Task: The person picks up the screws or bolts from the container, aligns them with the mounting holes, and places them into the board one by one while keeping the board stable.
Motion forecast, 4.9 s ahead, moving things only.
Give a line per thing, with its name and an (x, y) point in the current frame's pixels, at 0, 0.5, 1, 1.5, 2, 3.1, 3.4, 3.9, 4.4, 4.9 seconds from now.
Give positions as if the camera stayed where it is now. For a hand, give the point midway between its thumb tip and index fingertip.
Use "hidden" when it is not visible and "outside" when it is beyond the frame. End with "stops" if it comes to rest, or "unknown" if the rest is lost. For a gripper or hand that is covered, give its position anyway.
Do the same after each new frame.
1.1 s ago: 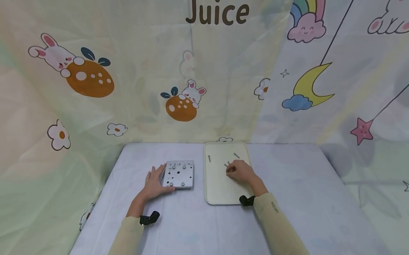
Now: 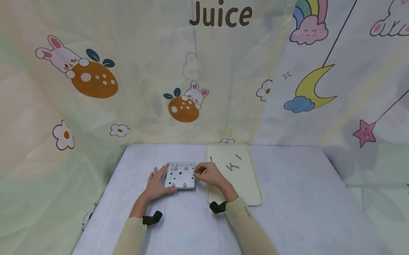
right hand: (195, 175) (193, 176) (193, 178) (193, 179) (191, 178) (217, 172) (228, 172) (234, 170) stops

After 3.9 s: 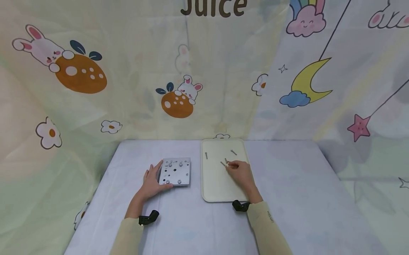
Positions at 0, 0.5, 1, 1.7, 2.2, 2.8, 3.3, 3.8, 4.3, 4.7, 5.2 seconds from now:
small silver screw: (223, 164) (223, 164) (223, 163) (208, 159) (191, 158) (186, 160) stops
right hand: (229, 167) (226, 168) (226, 166) (210, 160) (193, 159) (188, 162) (188, 163) (215, 162) (237, 162) (238, 164) (235, 165)

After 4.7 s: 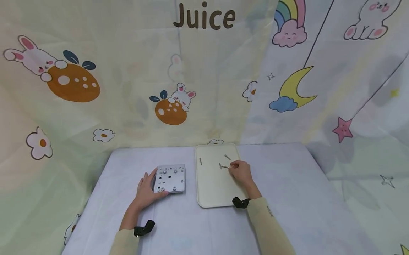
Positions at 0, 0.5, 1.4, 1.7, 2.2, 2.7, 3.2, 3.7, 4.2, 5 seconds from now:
small silver screw: (226, 167) (225, 167) (216, 165) (201, 163) (184, 163) (179, 166) (180, 168) (182, 171) stops
right hand: (231, 168) (229, 169) (218, 166) (204, 164) (186, 164) (179, 165) (180, 166) (200, 166) (222, 169) (222, 169)

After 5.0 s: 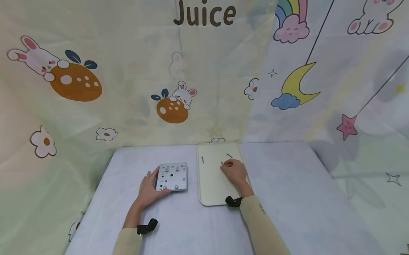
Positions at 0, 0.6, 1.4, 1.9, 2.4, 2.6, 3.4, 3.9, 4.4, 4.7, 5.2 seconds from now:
small silver screw: (222, 164) (222, 164) (203, 160) (185, 159) (173, 166) stops
right hand: (224, 167) (224, 166) (205, 160) (186, 160) (174, 165) (173, 166) (172, 165) (183, 161) (202, 161) (210, 159) (225, 154)

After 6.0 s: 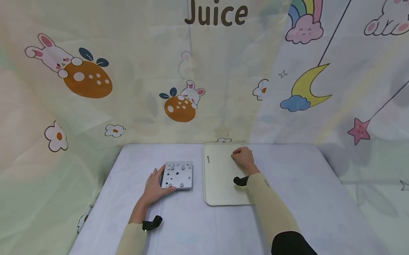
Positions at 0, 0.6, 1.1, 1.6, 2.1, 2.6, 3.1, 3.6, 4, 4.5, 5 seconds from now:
small silver screw: (233, 154) (225, 156) (205, 157) (183, 166) (172, 175) stops
right hand: (234, 155) (227, 156) (206, 158) (184, 165) (172, 174) (170, 175) (174, 171) (203, 161) (212, 159) (209, 157) (208, 158)

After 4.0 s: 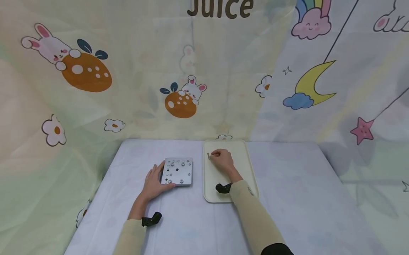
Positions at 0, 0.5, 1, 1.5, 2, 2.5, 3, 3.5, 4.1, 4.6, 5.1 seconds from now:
small silver screw: (208, 156) (208, 155) (208, 154) (208, 154) (202, 153) (183, 159) (167, 165) (165, 168) (165, 169) (165, 169) (168, 172)
right hand: (212, 156) (209, 154) (209, 155) (211, 155) (204, 154) (185, 158) (168, 162) (167, 167) (166, 167) (166, 167) (186, 160)

